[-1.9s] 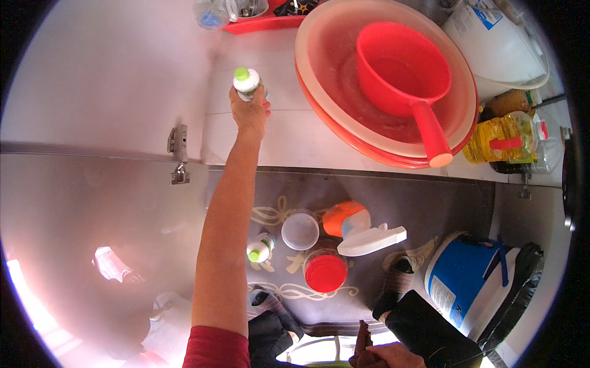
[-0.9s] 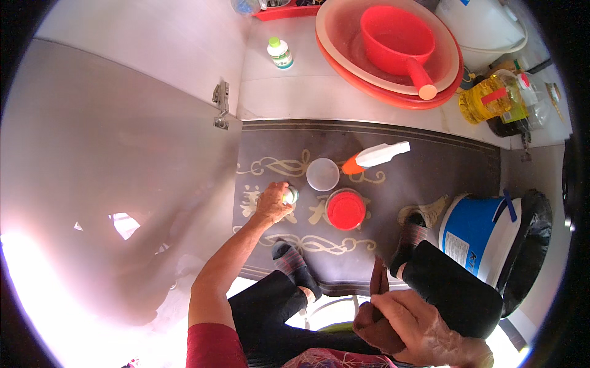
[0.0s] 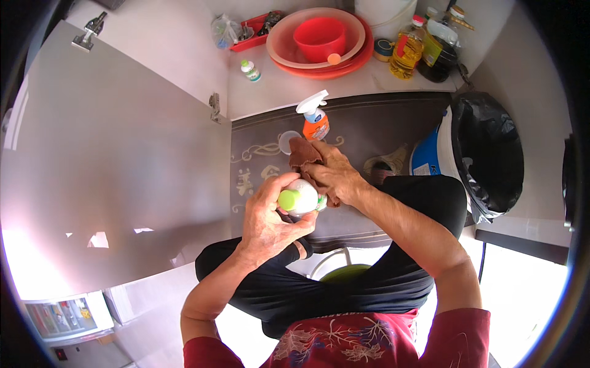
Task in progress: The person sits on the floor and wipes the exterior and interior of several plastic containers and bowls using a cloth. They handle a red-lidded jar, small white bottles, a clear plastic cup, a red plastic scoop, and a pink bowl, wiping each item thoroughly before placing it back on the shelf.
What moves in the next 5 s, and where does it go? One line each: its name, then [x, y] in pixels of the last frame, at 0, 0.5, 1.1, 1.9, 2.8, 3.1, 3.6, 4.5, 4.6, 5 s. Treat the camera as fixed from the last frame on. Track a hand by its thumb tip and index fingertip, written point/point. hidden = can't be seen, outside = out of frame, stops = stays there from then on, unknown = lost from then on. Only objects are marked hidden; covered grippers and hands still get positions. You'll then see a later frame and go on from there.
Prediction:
small white bottle with green cap: [301, 198] [279, 193] [275, 195] [294, 208] [260, 200] [236, 183] [229, 159] [257, 174] [234, 167] [207, 164]
brown cloth: [311, 166] [299, 170] [285, 174] [307, 175] [298, 176] [277, 195] [296, 181] [321, 181] [310, 175] [301, 170]
left hand: [312, 211]/[298, 179] [309, 205]/[275, 163] [319, 205]/[273, 166] [329, 208]/[286, 182] [321, 225]/[251, 157] [266, 215]/[242, 150] [202, 168]/[233, 128] [329, 175]/[269, 135] [305, 166]/[247, 133] [186, 165]/[219, 129]
right hand: [303, 172]/[304, 162] [294, 183]/[292, 159] [281, 204]/[265, 157] [298, 156]/[290, 156] [294, 180]/[281, 158] [280, 214]/[258, 206] [289, 182]/[293, 148] [300, 136]/[286, 137] [303, 141]/[284, 142] [307, 144]/[294, 134]

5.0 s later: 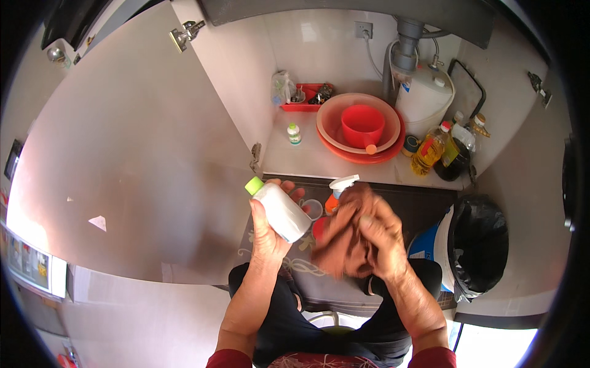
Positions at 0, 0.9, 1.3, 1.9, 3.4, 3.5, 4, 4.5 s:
small white bottle with green cap: [280, 211] [283, 215] [282, 210] [328, 245] [279, 209] [280, 207] [294, 196] [291, 199]
brown cloth: [346, 235] [316, 212] [340, 218] [330, 207] [302, 225] [309, 223] [323, 212] [320, 228]
left hand: [251, 203]/[280, 184] [276, 212]/[273, 182] [298, 215]/[270, 177] [346, 260]/[302, 191] [260, 199]/[278, 189] [264, 202]/[280, 189] [285, 195]/[292, 186] [272, 192]/[285, 183]
right hand: [356, 218]/[346, 209] [320, 218]/[315, 207] [350, 212]/[342, 193] [333, 216]/[323, 205] [300, 248]/[304, 222] [304, 242]/[310, 216] [318, 237]/[317, 211] [319, 216]/[313, 213]

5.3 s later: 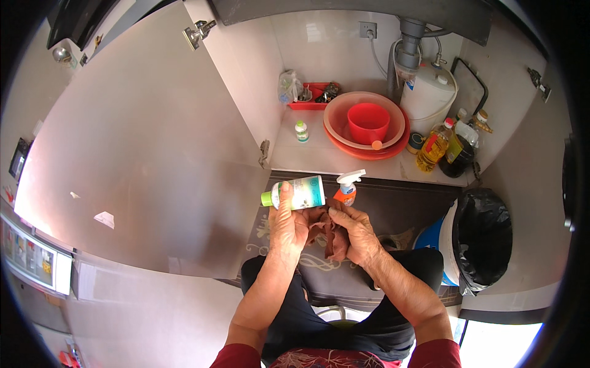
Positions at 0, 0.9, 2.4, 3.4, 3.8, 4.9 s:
small white bottle with green cap: [301, 132] [301, 132] [301, 132] [298, 126] [287, 125] [287, 121]
small white bottle with green cap: [297, 193] [308, 213] [284, 136] stops
clear plastic jar with translucent lid: hidden hidden [319, 204] [319, 204] [319, 204] [305, 204]
brown cloth: [327, 232] [339, 233] [367, 229] [372, 224] [372, 223] [362, 231]
left hand: [286, 185]/[293, 184] [315, 210]/[297, 202] [288, 141]/[278, 131] [294, 123]/[293, 117] [282, 121]/[279, 114] [311, 220]/[301, 196]
right hand: [333, 209]/[324, 207] [339, 220]/[330, 210] [370, 230]/[372, 228] [375, 222]/[378, 225] [374, 223]/[377, 224] [364, 233]/[364, 226]

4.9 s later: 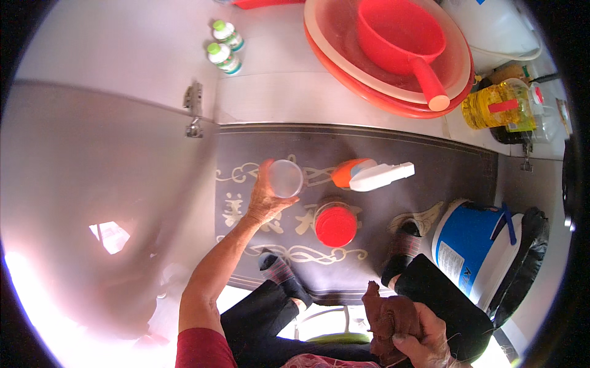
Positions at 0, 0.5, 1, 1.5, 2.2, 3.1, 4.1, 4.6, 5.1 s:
clear plastic jar with translucent lid: [285, 178] [323, 300] outside outside outside outside outside outside outside
brown cloth: [391, 322] [407, 361] outside outside outside outside outside outside outside
left hand: [298, 202]/[278, 162] [325, 307]/[313, 268] outside outside outside outside/[269, 359] outside/[340, 359] outside/[348, 358] outside
right hand: [394, 336]/[395, 301] outside/[414, 352] outside outside outside outside/[450, 361] outside outside outside

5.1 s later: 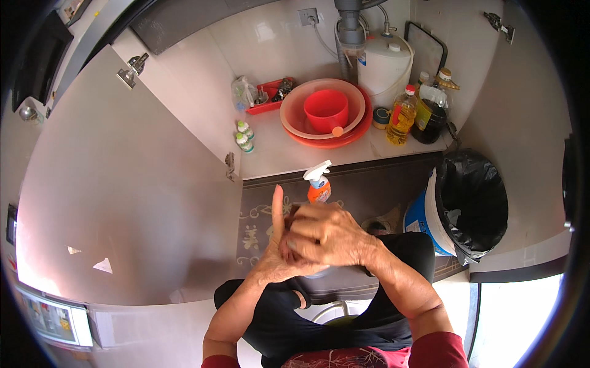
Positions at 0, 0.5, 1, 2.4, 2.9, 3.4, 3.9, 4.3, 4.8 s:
clear plastic jar with translucent lid: [312, 262] [296, 227] [260, 192] [264, 186] [269, 191] [310, 211] [320, 218] [334, 233] [294, 212]
brown cloth: [295, 235] [312, 191] [291, 203] [298, 196] [301, 200] [327, 167] [294, 230] [313, 202] [322, 186]
left hand: [326, 270]/[278, 190] [281, 230]/[278, 188] [227, 197]/[257, 178] [243, 191]/[280, 180] [251, 197]/[285, 190] [323, 241]/[292, 193] [328, 243]/[315, 195] [342, 252]/[316, 204] [291, 202]/[283, 187]
right hand: [297, 253]/[298, 239] [319, 172]/[297, 176] [295, 205]/[290, 190] [305, 197]/[306, 186] [284, 234]/[286, 214] [338, 171]/[333, 158] [305, 258]/[294, 237] [317, 197]/[312, 188] [323, 189]/[323, 166]

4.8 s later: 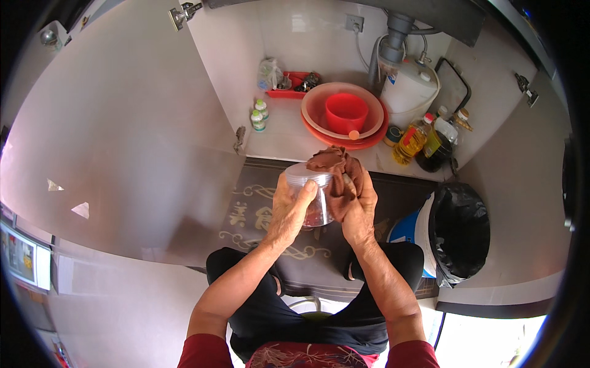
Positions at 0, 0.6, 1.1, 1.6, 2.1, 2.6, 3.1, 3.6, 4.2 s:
clear plastic jar with translucent lid: [310, 193] [286, 177] [292, 175] [305, 187] [295, 166] [308, 178] [312, 183] [296, 175] [314, 250]
brown cloth: [341, 177] [302, 200] [319, 183] [339, 188] [306, 222] [357, 181] [342, 185] [314, 186] [333, 231]
left hand: [313, 182]/[303, 168] [268, 169]/[278, 170] [305, 187]/[291, 160] [309, 207]/[293, 164] [297, 173]/[280, 155] [311, 189]/[287, 158] [306, 193]/[290, 154] [285, 171]/[307, 165] [311, 263]/[309, 183]
right hand: [342, 179]/[346, 159] [307, 225]/[308, 215] [306, 204]/[327, 181] [336, 174]/[337, 156] [311, 197]/[301, 196] [354, 186]/[359, 164] [349, 169]/[342, 155] [305, 210]/[314, 187] [317, 221]/[303, 213]

